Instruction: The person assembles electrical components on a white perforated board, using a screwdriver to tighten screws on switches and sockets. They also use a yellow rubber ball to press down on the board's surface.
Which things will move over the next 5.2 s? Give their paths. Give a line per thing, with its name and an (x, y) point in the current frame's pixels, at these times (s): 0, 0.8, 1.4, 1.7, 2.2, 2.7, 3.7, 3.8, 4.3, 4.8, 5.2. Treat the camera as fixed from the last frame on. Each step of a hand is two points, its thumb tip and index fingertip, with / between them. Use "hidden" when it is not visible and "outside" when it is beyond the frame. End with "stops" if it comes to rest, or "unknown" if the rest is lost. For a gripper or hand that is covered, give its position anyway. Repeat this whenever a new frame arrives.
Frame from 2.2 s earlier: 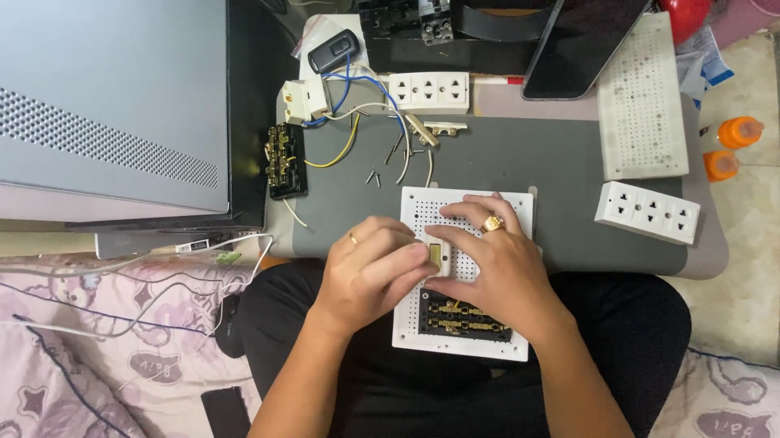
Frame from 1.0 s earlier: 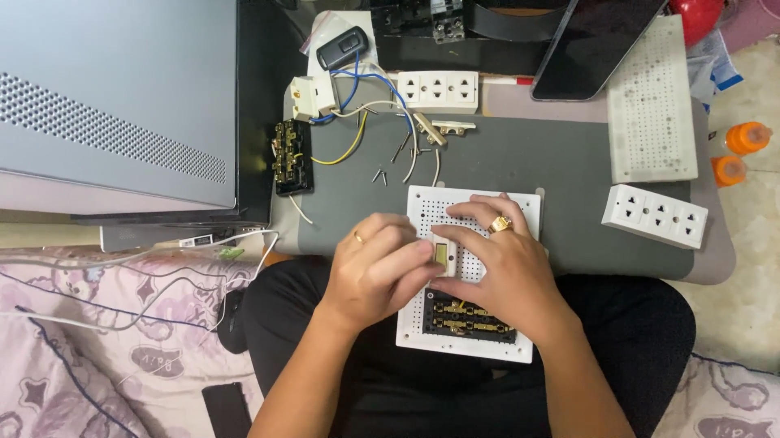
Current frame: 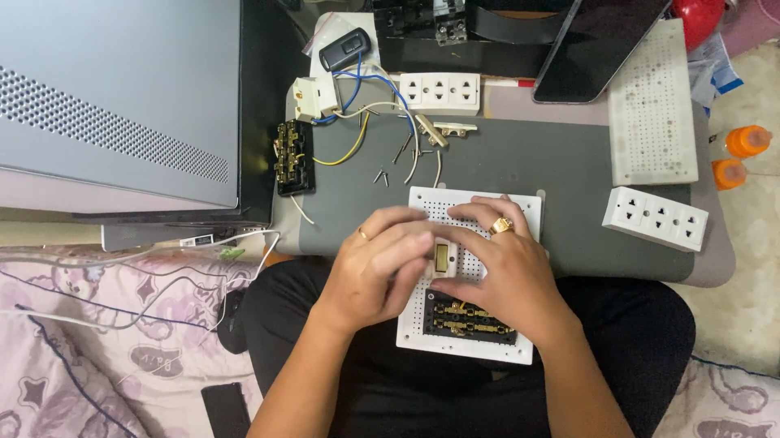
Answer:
black screwdriver with blue cap: hidden hidden hidden hidden hidden hidden (366, 229) (347, 209) (323, 150) (310, 143) (411, 241)
small metal screw: hidden hidden hidden hidden hidden hidden (426, 252) (407, 229) (366, 198) (377, 186) (377, 186)
left hand: (421, 259)/(426, 239) (419, 257)/(431, 243) (445, 264)/(426, 256) (446, 261)/(428, 254) (444, 264)/(431, 253) (443, 265)/(425, 258) (388, 239)/(328, 214) (369, 213)/(302, 180) (331, 152)/(320, 144) (318, 147)/(308, 138) (437, 253)/(381, 211)

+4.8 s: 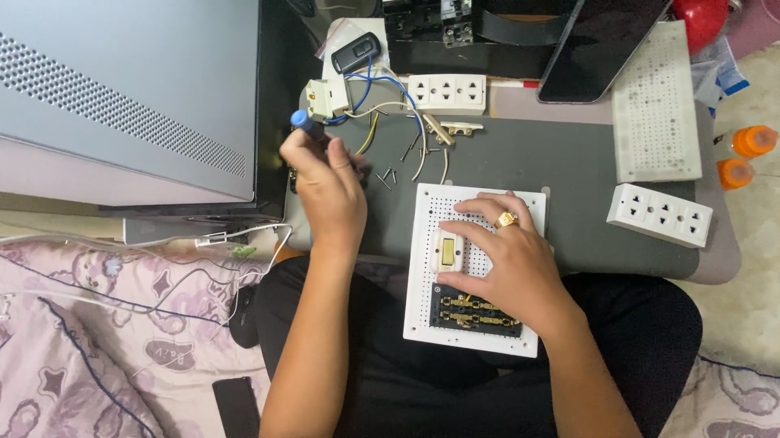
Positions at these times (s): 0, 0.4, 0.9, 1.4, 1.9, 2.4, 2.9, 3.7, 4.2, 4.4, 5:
black screwdriver with blue cap: (322, 140) (417, 231) hidden hidden hidden hidden hidden hidden hidden hidden hidden
left hand: (329, 144)/(320, 135) (442, 243)/(389, 201) (462, 252)/(467, 229) (473, 253)/(481, 253) (461, 254)/(474, 238) (471, 262)/(477, 247) (464, 267)/(471, 249) (452, 255)/(468, 243) (449, 253)/(465, 241) (453, 256)/(468, 244) (454, 254)/(466, 237)

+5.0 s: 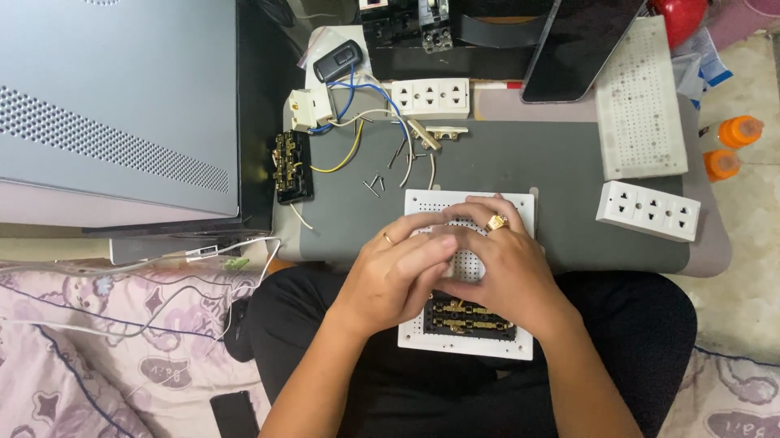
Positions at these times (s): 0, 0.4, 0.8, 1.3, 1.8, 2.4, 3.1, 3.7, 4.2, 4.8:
black screwdriver with blue cap: hidden hidden hidden hidden hidden hidden (351, 213) (428, 245) (427, 238) hidden
left hand: (441, 262)/(452, 245) (441, 261)/(454, 247) (450, 258)/(457, 250) (461, 264)/(472, 261) (462, 271)/(479, 266) (460, 268)/(463, 259) (358, 222)/(311, 171) (443, 291)/(443, 231) (440, 291)/(430, 230) (461, 269)/(435, 225)
right hand: (436, 280)/(440, 234) (437, 281)/(440, 236) (438, 280)/(438, 233) (443, 281)/(445, 238) (447, 279)/(446, 245) (448, 279)/(443, 240) (448, 283)/(453, 239) (451, 265)/(459, 263) (456, 265)/(469, 269) (362, 195)/(374, 193)

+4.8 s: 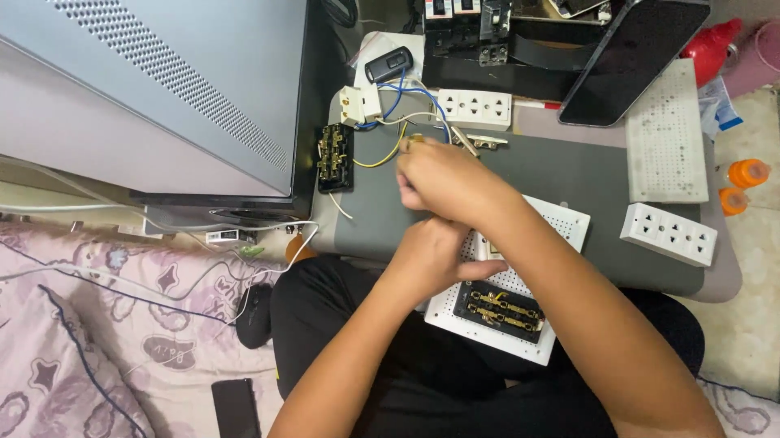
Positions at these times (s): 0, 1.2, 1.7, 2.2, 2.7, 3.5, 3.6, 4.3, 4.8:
black screwdriver with blue cap: hidden (418, 267) (370, 54) (379, 67) (515, 212) hidden hidden hidden hidden
white switch with yellow rocker and wires: (489, 247) (456, 242) (383, 37) (399, 80) (435, 103) stops
left hand: (500, 269)/(475, 226) (474, 300)/(439, 203) (402, 48)/(367, 27) (409, 88)/(374, 53) (528, 222)/(527, 185) (579, 254)/(607, 231) (584, 257)/(623, 236) (552, 266)/(575, 251) (555, 263)/(582, 250)
right hand: (405, 192)/(417, 191) (516, 289)/(525, 248) (517, 290)/(527, 238) (510, 291)/(523, 236) (498, 288)/(512, 237) (501, 279)/(514, 230) stops

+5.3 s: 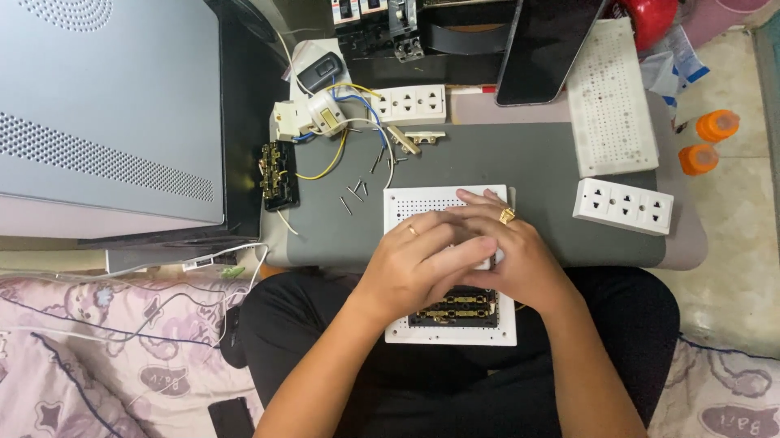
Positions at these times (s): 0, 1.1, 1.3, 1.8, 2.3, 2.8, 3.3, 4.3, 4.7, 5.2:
left hand: (479, 260)/(495, 242) (476, 258)/(480, 235) (474, 258)/(482, 235) (477, 257)/(493, 235) (474, 262)/(478, 225) (470, 255)/(485, 234) (474, 258)/(485, 242) (479, 258)/(497, 244) (475, 271)/(486, 250) (477, 262)/(481, 246)

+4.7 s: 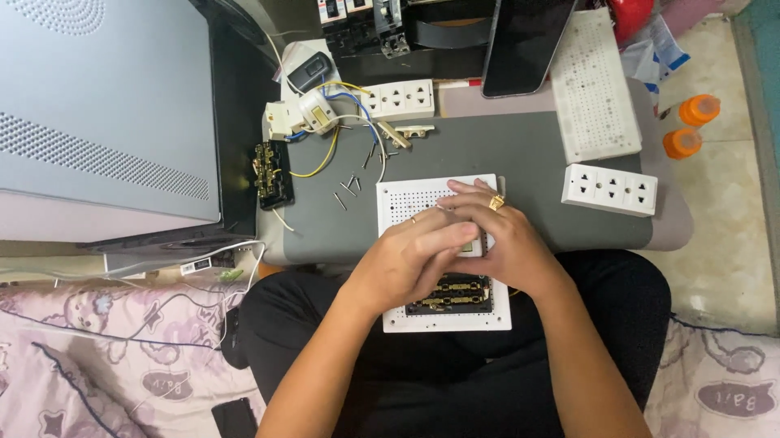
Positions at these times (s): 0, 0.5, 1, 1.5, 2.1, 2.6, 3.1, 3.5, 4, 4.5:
black screwdriver with blue cap: hidden hidden hidden (417, 222) (307, 167) (292, 164) (447, 217) (463, 215) hidden hidden
small metal screw: hidden hidden hidden (455, 235) (359, 204) (347, 193) (352, 189) stops
left hand: (467, 255)/(475, 232) (467, 246)/(470, 229) (461, 243)/(459, 222) (431, 229)/(398, 201) (306, 165)/(295, 148) (292, 164)/(278, 152) (463, 226)/(439, 182) (472, 222)/(465, 186) (492, 230)/(521, 204) (501, 240)/(517, 216)
right hand: (435, 266)/(447, 223) (436, 268)/(446, 222) (436, 269)/(446, 225) (435, 275)/(444, 223) (435, 275)/(442, 220) (436, 275)/(442, 219) (450, 271)/(461, 219) (451, 267)/(463, 219) (454, 263)/(460, 211) (457, 264)/(458, 213)

